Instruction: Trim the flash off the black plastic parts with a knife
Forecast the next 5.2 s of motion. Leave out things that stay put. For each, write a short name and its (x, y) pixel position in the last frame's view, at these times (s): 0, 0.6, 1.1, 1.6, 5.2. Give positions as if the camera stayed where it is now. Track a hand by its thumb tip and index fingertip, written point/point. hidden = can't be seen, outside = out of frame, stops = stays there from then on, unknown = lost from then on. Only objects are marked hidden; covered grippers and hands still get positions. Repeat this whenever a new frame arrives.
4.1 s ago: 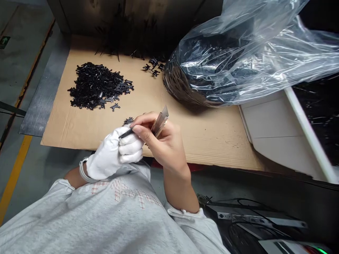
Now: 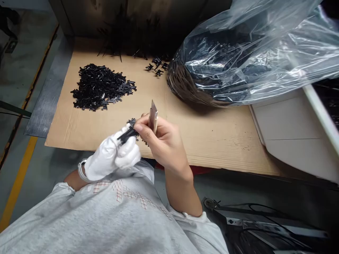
metal utility knife: (153, 119) (126, 105) (125, 101) (133, 132) (154, 135)
small black plastic part: hidden hidden (113, 104) (122, 128) (135, 137)
left hand: (129, 128)/(120, 153) (93, 117)/(98, 126) (99, 114)/(104, 116) unknown
right hand: (133, 124)/(134, 133) (127, 108)/(124, 107) (110, 111)/(114, 117) (136, 124)/(120, 121) (137, 135)/(132, 129)

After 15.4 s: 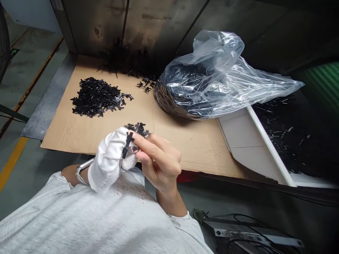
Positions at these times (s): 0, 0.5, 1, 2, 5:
metal utility knife: (134, 149) (131, 148) (147, 130) (142, 126) (139, 135)
small black plastic part: hidden hidden (125, 136) (123, 132) (119, 141)
right hand: (135, 154)/(125, 133) (131, 151)/(123, 134) (129, 129)/(122, 130) (140, 130)/(125, 125) (120, 136)/(116, 133)

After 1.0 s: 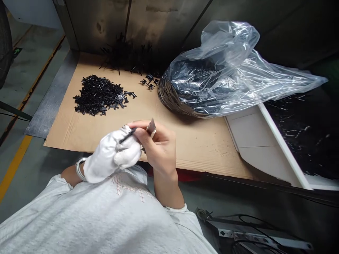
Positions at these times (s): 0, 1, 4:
metal utility knife: (151, 129) (146, 125) (143, 135)
small black plastic part: (128, 135) (126, 131) (122, 140)
left hand: (134, 131)/(120, 149) (127, 124)/(118, 145) (126, 132)/(120, 154)
right hand: (133, 129)/(125, 129) (144, 129)/(128, 124) (123, 136)/(119, 132)

